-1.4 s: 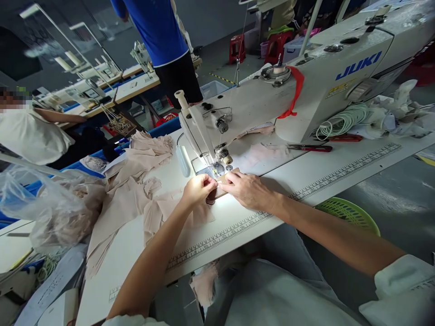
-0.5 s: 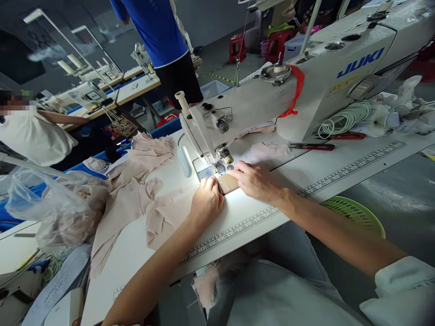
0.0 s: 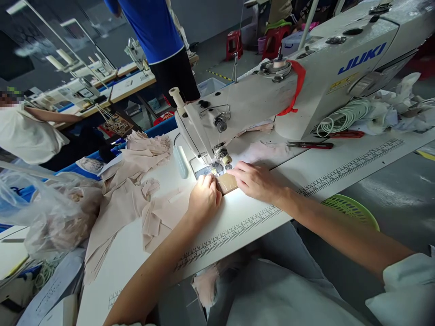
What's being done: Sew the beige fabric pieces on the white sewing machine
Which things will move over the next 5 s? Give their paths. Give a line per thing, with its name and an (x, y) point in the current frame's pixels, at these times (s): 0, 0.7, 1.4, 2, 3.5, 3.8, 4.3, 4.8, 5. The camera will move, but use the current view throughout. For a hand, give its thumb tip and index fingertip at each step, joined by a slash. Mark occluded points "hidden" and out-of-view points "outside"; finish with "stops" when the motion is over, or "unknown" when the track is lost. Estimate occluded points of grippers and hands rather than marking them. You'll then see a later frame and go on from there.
joined beige fabric panels: (165, 217) (165, 216) (185, 214) (228, 278) (214, 276) stops
small pale pink fabric patch: hidden hidden hidden hidden (254, 149) (231, 173) (215, 189) stops
left hand: (214, 188)/(220, 181) (212, 186)/(217, 180) (189, 187)/(187, 191) (180, 313)/outside (250, 149)/(250, 153) (224, 177)/(223, 182) (163, 203)/(165, 201) (148, 210)/(148, 213) (146, 209)/(147, 214)
right hand: (237, 175)/(229, 175) (225, 159)/(229, 168) (202, 255)/(190, 219) (246, 254)/(249, 262) (264, 152)/(262, 154) (267, 146)/(265, 146) (264, 149)/(263, 146) (267, 149)/(262, 149) (263, 152)/(258, 153)

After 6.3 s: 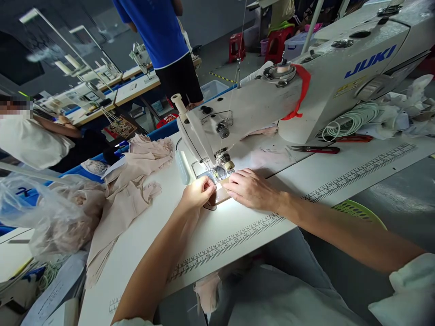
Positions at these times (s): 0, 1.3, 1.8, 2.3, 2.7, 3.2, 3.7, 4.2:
small pale pink fabric patch: (220, 192) hidden hidden hidden (217, 193) (198, 202) (216, 195) (216, 195)
sheer beige fabric panel: hidden (174, 213) (174, 212) (174, 213) (179, 234) (176, 243) (162, 253) (162, 253)
right hand: (228, 191)/(228, 191) (231, 180)/(230, 182) (226, 164)/(229, 171) (226, 164)/(229, 169) (224, 183)/(224, 187) (205, 195)/(201, 193) (221, 187)/(224, 188) (224, 186)/(223, 188)

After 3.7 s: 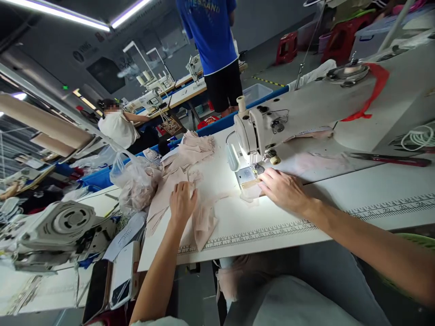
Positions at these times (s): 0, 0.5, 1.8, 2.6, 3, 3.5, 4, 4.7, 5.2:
sheer beige fabric panel: (165, 197) (165, 197) (173, 186) (171, 192) (171, 196) (219, 213) (225, 208) (236, 208) (237, 208)
left hand: (196, 190)/(194, 187) (189, 191)/(190, 179) (176, 189)/(177, 188) unknown
right hand: (260, 183)/(262, 185) (263, 182)/(261, 185) (265, 182)/(262, 187) (266, 182)/(263, 186) (270, 180)/(264, 183) (281, 185)/(270, 186) (259, 197)/(260, 194) (262, 192)/(265, 194) (266, 188)/(262, 190)

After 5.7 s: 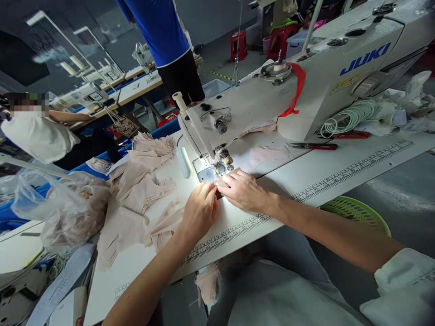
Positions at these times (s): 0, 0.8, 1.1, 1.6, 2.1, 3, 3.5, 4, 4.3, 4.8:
sheer beige fabric panel: (165, 225) (168, 218) (168, 219) (168, 217) (168, 218) (219, 246) (243, 256) (211, 283) stops
sheer beige fabric panel: (182, 230) (181, 221) (181, 222) (178, 221) (179, 220) (165, 286) (197, 303) hidden hidden hidden
left hand: (213, 194)/(219, 193) (217, 187)/(223, 182) (217, 188)/(222, 182) (218, 187)/(223, 181) (217, 185)/(222, 179) (177, 252)/(171, 263) (196, 287)/(192, 297) (201, 279)/(205, 268) (267, 259)/(278, 252) (252, 150)/(250, 152)
right hand: (224, 191)/(225, 192) (235, 176)/(232, 180) (234, 176)/(232, 180) (226, 162)/(230, 169) (226, 159)/(232, 167) (239, 270)/(243, 276) (250, 241)/(254, 248) (269, 255)/(260, 256) (270, 152)/(266, 155) (265, 151)/(262, 153)

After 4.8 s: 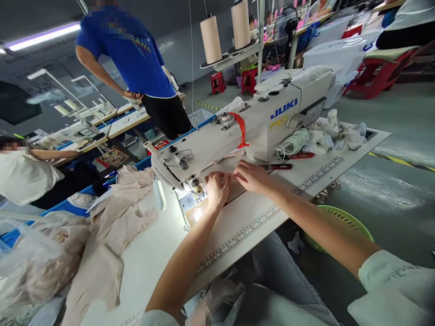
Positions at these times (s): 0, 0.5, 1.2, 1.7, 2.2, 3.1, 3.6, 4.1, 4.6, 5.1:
small pale pink fabric patch: (229, 178) (200, 214) (200, 213) (200, 213) (200, 213) (200, 217) (201, 218) (199, 219) hidden hidden
sheer beige fabric panel: (99, 276) (99, 276) (98, 287) (98, 283) (126, 268) (174, 244) (175, 248) (171, 252) (158, 245) (159, 242)
left hand: (226, 175)/(225, 177) (186, 214)/(186, 221) (110, 303)/(113, 307) (119, 292)/(118, 300) unknown
right hand: (236, 175)/(235, 177) (238, 179)/(239, 181) (239, 180)/(236, 177) (239, 180)/(236, 178) (220, 204)/(216, 205) (206, 219)/(208, 216) (209, 216)/(213, 217) (208, 216)/(211, 217) (207, 216)/(210, 218) (213, 200)/(213, 203)

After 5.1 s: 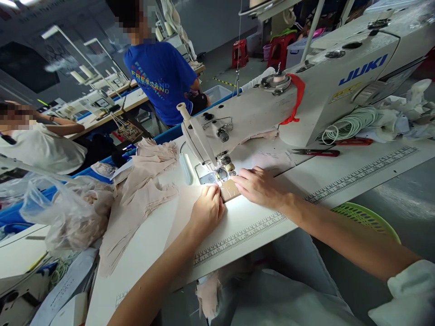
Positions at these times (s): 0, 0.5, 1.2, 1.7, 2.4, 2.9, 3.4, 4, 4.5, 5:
small pale pink fabric patch: hidden hidden hidden (218, 193) (202, 197) (217, 194) (214, 211) (215, 198) (220, 196) (223, 196)
sheer beige fabric panel: (182, 216) (182, 213) (183, 208) (192, 234) (171, 250) (164, 253) stops
sheer beige fabric panel: hidden hidden hidden hidden (124, 222) (131, 213) (121, 197) (181, 229) (200, 221) (202, 222)
left hand: (220, 199)/(225, 190) (220, 193)/(225, 186) (219, 191)/(223, 185) (204, 186)/(204, 187) (174, 210)/(174, 215) (165, 197)/(171, 196) (140, 195)/(143, 199) (198, 196)/(197, 202) (220, 190)/(215, 194) (221, 189)/(216, 193)
right hand: (238, 181)/(237, 185) (241, 181)/(238, 184) (228, 167)/(231, 173) (231, 177)/(231, 182) (212, 196)/(209, 196) (224, 189)/(224, 192) (237, 210)/(226, 204) (227, 207)/(221, 198) (231, 200)/(229, 197) (232, 194)/(230, 193)

